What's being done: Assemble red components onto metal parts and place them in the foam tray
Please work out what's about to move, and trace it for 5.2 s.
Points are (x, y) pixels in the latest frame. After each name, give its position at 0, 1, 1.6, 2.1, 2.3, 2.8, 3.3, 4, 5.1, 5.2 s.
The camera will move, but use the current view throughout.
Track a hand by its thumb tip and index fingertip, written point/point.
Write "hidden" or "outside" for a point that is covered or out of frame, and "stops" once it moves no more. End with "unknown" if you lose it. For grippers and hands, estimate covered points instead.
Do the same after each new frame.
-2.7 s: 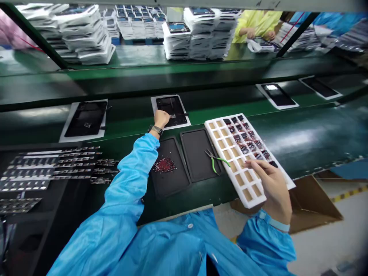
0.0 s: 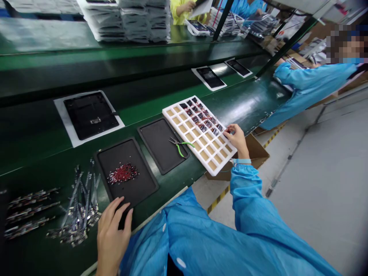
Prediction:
black speaker stack with red wires: (231, 131) hidden (220, 133) (152, 136) (153, 139) hidden hidden hidden hidden hidden
black speaker stack with red wires: (216, 131) (216, 131) (216, 131) (216, 131) (216, 131) (216, 131) (216, 131) (215, 131) (163, 150) (163, 149)
left hand: (131, 210)/(131, 204) (131, 210)/(131, 204) (130, 209)/(130, 203) (129, 208)/(131, 201) (126, 208)/(128, 201) (156, 144)/(158, 134) (151, 138)/(152, 133) (151, 138)/(152, 130) (155, 157)/(157, 141) (162, 157)/(160, 144)

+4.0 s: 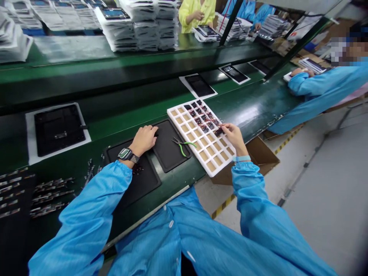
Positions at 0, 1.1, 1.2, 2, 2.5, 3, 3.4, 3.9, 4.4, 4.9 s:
black speaker stack with red wires: (219, 132) (166, 148) (166, 147) (157, 138) (156, 138) (156, 139) (155, 138) stops
black speaker stack with red wires: (206, 128) (206, 128) (206, 128) (222, 126) (221, 129) (230, 127) (173, 143) (163, 145) (161, 143) (158, 146)
left hand: (155, 137)/(157, 130) (158, 155)/(160, 140) (165, 155)/(163, 143) (156, 142)/(155, 132) (152, 139)/(158, 131) (153, 139)/(158, 130) (151, 141)/(151, 128) (158, 152)/(162, 133) (159, 147)/(161, 135) (145, 148)/(144, 131)
right hand: (222, 126)/(222, 128) (175, 136)/(173, 137) (180, 134)/(179, 135) (216, 129)/(222, 125) (217, 126)/(220, 126) (234, 122)/(237, 121) (173, 143)/(173, 144) (172, 151)/(170, 143) (162, 146)/(164, 144) (158, 148)/(160, 144)

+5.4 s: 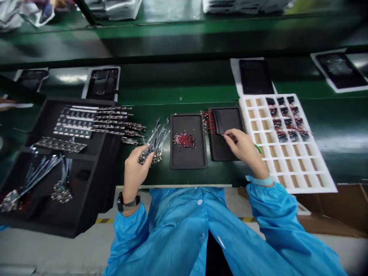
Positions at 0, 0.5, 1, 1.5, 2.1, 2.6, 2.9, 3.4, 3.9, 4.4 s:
small metal board with ribbon cable: hidden hidden (144, 162) (158, 155) (182, 141) (181, 142) (182, 143) (184, 143) (153, 131) (150, 133)
left hand: (151, 153)/(150, 148) (146, 162)/(141, 156) (148, 162)/(145, 160) (158, 153)/(153, 153) (180, 139)/(175, 139) (181, 141)/(176, 141) (181, 142)/(176, 142) (183, 142)/(176, 143) (152, 130)/(147, 130) (149, 132)/(145, 131)
right hand: (225, 137)/(224, 138) (202, 136)/(201, 139) (181, 141)/(182, 143) (184, 143)/(184, 147) (184, 144)/(185, 148) (182, 146)/(184, 149) (184, 146)/(185, 148) (185, 147)/(185, 148) (185, 135)/(185, 135) (178, 137)/(178, 139)

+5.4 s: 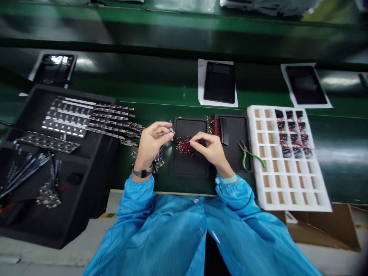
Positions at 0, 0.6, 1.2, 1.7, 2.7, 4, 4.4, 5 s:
small metal board with ribbon cable: (171, 132) (185, 146) (186, 147) (186, 148) (218, 92) (176, 97) stops
small metal board with ribbon cable: hidden hidden hidden hidden hidden hidden (141, 158) (178, 148)
left hand: (175, 134)/(173, 126) (185, 149)/(187, 147) (187, 151)/(186, 150) (187, 153)/(185, 152) (212, 89)/(221, 80) (142, 162)/(136, 154) (139, 158)/(136, 157) (177, 149)/(172, 146)
right hand: (190, 142)/(191, 143) (185, 153)/(186, 154) (186, 154)/(188, 156) (185, 155)/(187, 156) (221, 136)/(224, 137) (226, 135)/(225, 139) (204, 141)/(200, 141) (191, 150)/(192, 152)

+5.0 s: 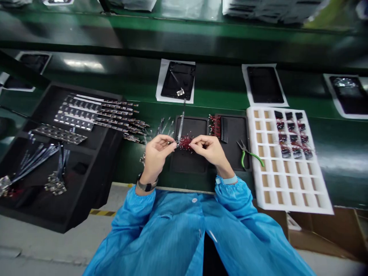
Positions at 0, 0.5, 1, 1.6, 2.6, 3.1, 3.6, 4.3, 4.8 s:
small metal board with ribbon cable: (178, 143) (192, 140) (190, 142) (191, 142) (191, 143) (191, 143) stops
left hand: (177, 144)/(173, 141) (190, 143)/(194, 141) (190, 140)/(188, 133) (190, 140)/(187, 137) (190, 140)/(187, 138) (190, 141)/(187, 139) (191, 142)/(187, 140) stops

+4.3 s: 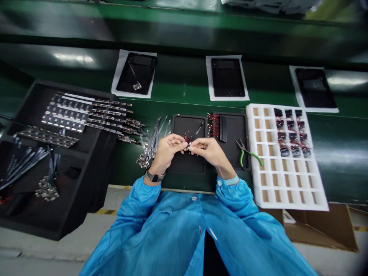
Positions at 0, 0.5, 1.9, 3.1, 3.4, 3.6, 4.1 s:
small metal board with ribbon cable: (189, 146) (189, 146) (162, 138) (165, 137) (169, 142) (178, 147) (181, 154)
left hand: (190, 144)/(184, 141) (191, 145)/(185, 142) (162, 137)/(158, 135) (164, 138)/(164, 135) (170, 142)/(167, 136) (176, 148)/(180, 145) (181, 155)/(181, 154)
right hand: (187, 149)/(189, 150) (188, 151)/(189, 150) (184, 140)/(185, 137) (185, 136)/(183, 136) (185, 143)/(183, 146) (182, 152)/(181, 155) (182, 159)/(183, 161)

